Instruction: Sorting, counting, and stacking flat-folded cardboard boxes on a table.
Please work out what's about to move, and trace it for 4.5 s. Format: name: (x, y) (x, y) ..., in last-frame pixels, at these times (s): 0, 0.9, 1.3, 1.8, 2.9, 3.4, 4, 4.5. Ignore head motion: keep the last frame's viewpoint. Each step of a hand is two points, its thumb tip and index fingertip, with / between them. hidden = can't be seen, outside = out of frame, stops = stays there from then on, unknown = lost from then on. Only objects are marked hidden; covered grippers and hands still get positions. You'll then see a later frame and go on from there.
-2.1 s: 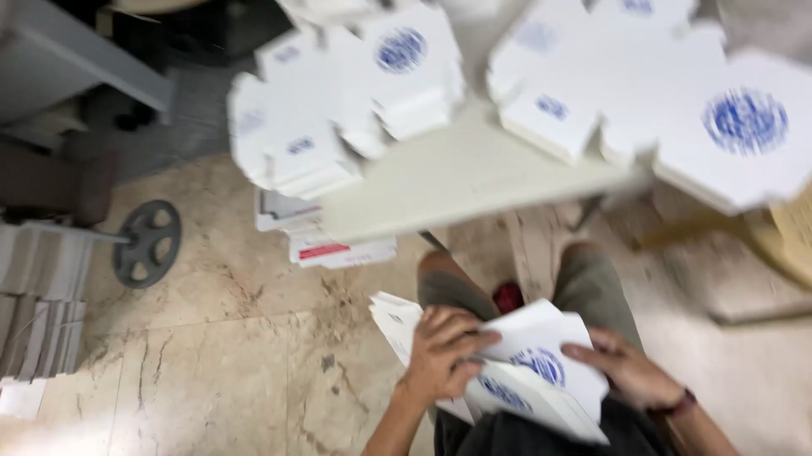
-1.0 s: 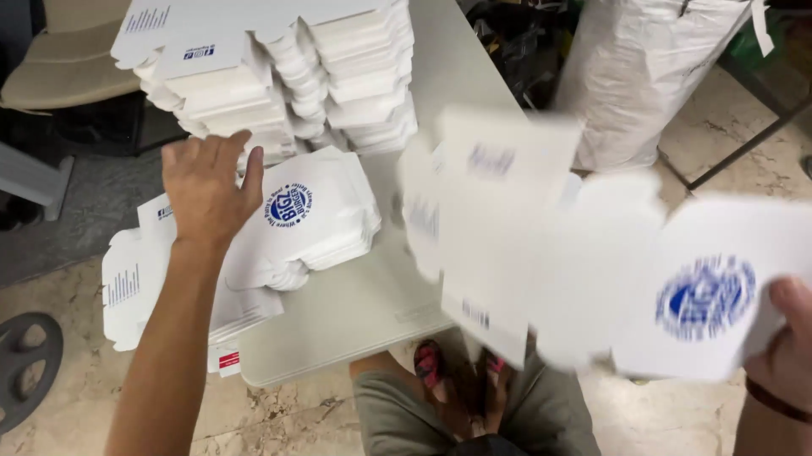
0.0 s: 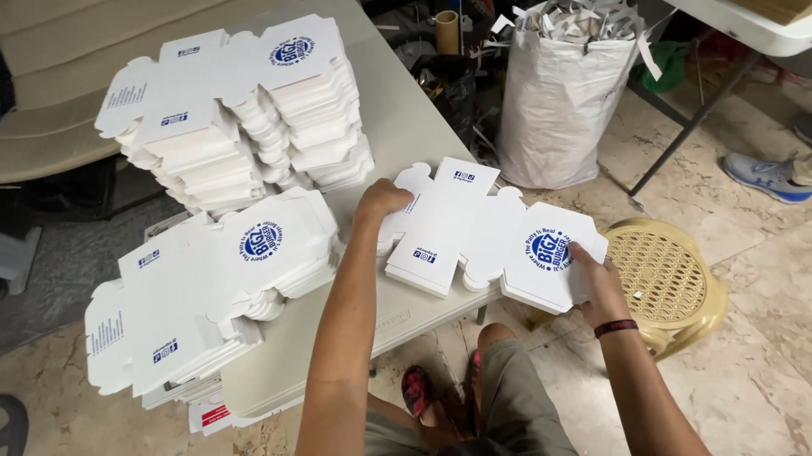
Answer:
stack of flat white burger boxes: (488, 236) (398, 250) (404, 243) (400, 236) (689, 282) (651, 274) (651, 273) (661, 266)
left hand: (415, 200)/(393, 194) (298, 305)/(273, 275) (322, 294)/(272, 266) (305, 289)/(263, 264) (615, 233)/(612, 222) (591, 226)/(585, 222) (590, 236)/(578, 230) (594, 233)/(583, 226)
right hand: (567, 242)/(572, 251) (512, 223)/(515, 188) (510, 215)/(530, 170) (523, 202)/(521, 178) (790, 351)/(796, 360) (724, 343)/(732, 353) (712, 334)/(719, 349) (730, 326)/(734, 335)

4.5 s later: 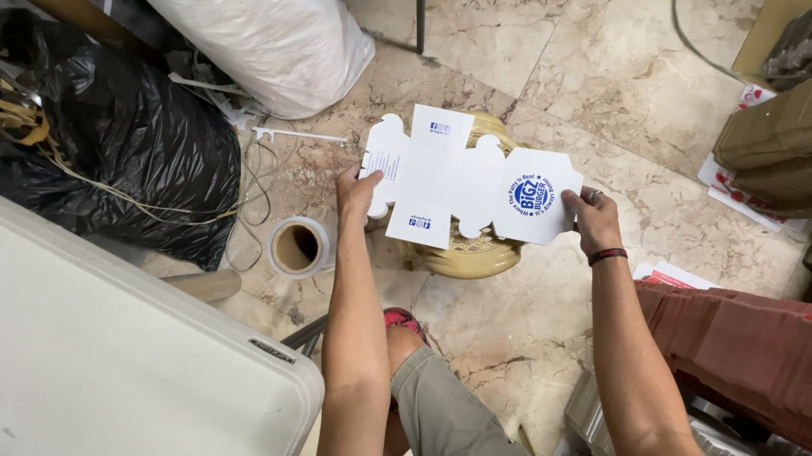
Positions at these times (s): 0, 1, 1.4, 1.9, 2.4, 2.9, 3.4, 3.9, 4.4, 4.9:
stack of flat white burger boxes: (466, 181) (470, 177) (468, 214) stops
bundle of flat white burger boxes: outside outside outside outside (35, 403) (40, 398) (18, 421) (129, 422) (290, 254) (303, 286)
left hand: (383, 171)/(370, 164) (367, 178)/(342, 161) outside outside outside outside outside outside outside outside
right hand: (558, 190)/(565, 190) (561, 187)/(571, 187) (531, 286)/(555, 243) outside outside outside outside outside outside outside

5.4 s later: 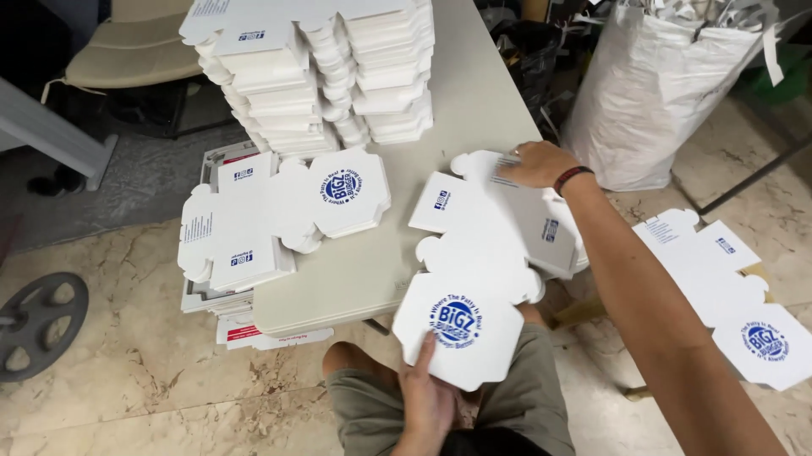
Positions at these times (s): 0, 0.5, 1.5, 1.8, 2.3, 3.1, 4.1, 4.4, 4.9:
bundle of flat white burger boxes: (485, 260) (438, 210) (415, 222) (412, 218) (411, 215) (429, 407) (436, 443) (445, 446) (429, 444)
left hand: (432, 335)/(424, 317) (315, 263)/(306, 230) (318, 278)/(275, 249) (320, 277)/(280, 252) (322, 275)/(296, 252) (340, 442)/(352, 422) (372, 356)/(383, 372) (346, 376)/(378, 390) (335, 364)/(354, 386)
right hand: (495, 170)/(515, 154) (565, 193)/(570, 160) (538, 198)/(554, 212) (537, 192)/(531, 181) (519, 203)/(545, 182) (473, 362)/(476, 322) (375, 426)/(419, 387) (371, 434)/(403, 402) (365, 422)/(384, 401)

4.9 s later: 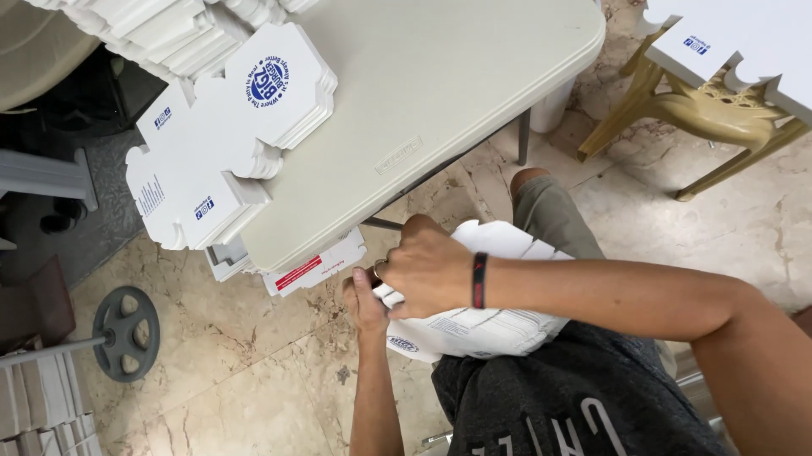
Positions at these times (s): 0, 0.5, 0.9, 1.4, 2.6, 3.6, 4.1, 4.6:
bundle of flat white burger boxes: (476, 310) (477, 311) (483, 324) (482, 330) (483, 327) (483, 310) stops
left hand: (355, 272)/(384, 285) (354, 282)/(393, 295) (352, 290)/(396, 294) (343, 295)/(396, 302) (349, 300)/(395, 299) (348, 281)/(387, 296) stops
right hand: (397, 313)/(409, 288) (542, 298)/(499, 280) (528, 322)/(495, 312) (522, 328)/(487, 314) (511, 306)/(508, 303) (511, 319)/(484, 296) (514, 317)/(485, 297) (509, 300)/(478, 289)

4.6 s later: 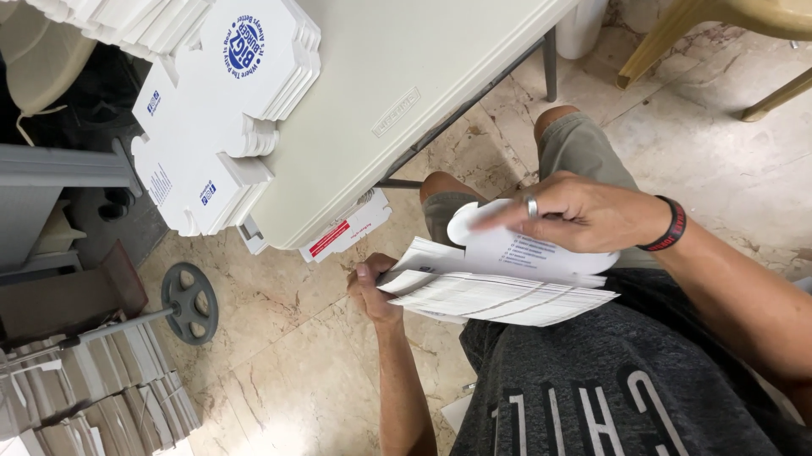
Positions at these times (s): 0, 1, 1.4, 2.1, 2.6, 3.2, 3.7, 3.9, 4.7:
right hand: (524, 271)/(490, 262) (520, 260)/(475, 232) (523, 299)/(479, 256) (510, 242)/(465, 246) (524, 303)/(480, 263) (519, 261)/(484, 257) (523, 303)/(474, 257) (511, 273)/(470, 240) (518, 302)/(474, 254)

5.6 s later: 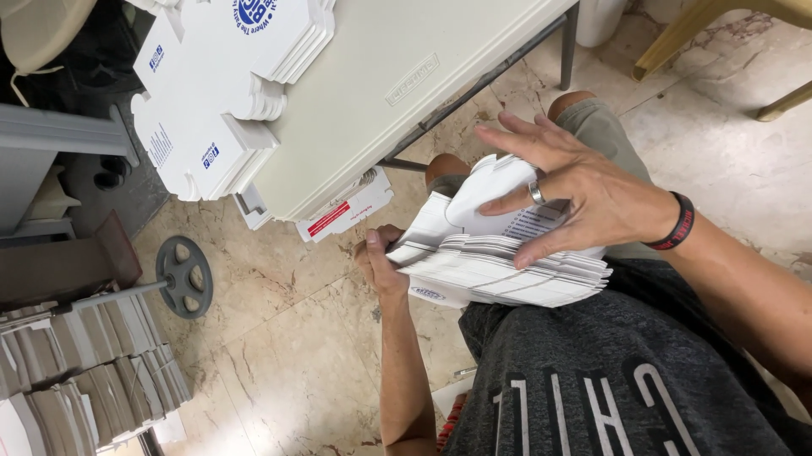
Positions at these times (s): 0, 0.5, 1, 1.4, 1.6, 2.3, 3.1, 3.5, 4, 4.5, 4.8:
left hand: (374, 232)/(409, 245) (374, 231)/(407, 249) (375, 228)/(406, 250) (373, 234)/(410, 248) (373, 236)/(409, 251) (373, 235)/(412, 242) (374, 232)/(412, 242) (375, 230)/(412, 242) (375, 235)/(412, 243) (375, 229)/(413, 241) (390, 233)/(375, 238)
right hand: (522, 269)/(489, 219) (521, 260)/(488, 213) (518, 285)/(480, 218) (518, 273)/(482, 220) (518, 271)/(482, 221) (511, 277)/(478, 227) (518, 233)/(471, 229) (508, 277)/(474, 231) (509, 271)/(476, 230) (503, 297)/(474, 237) (505, 277)/(472, 236)

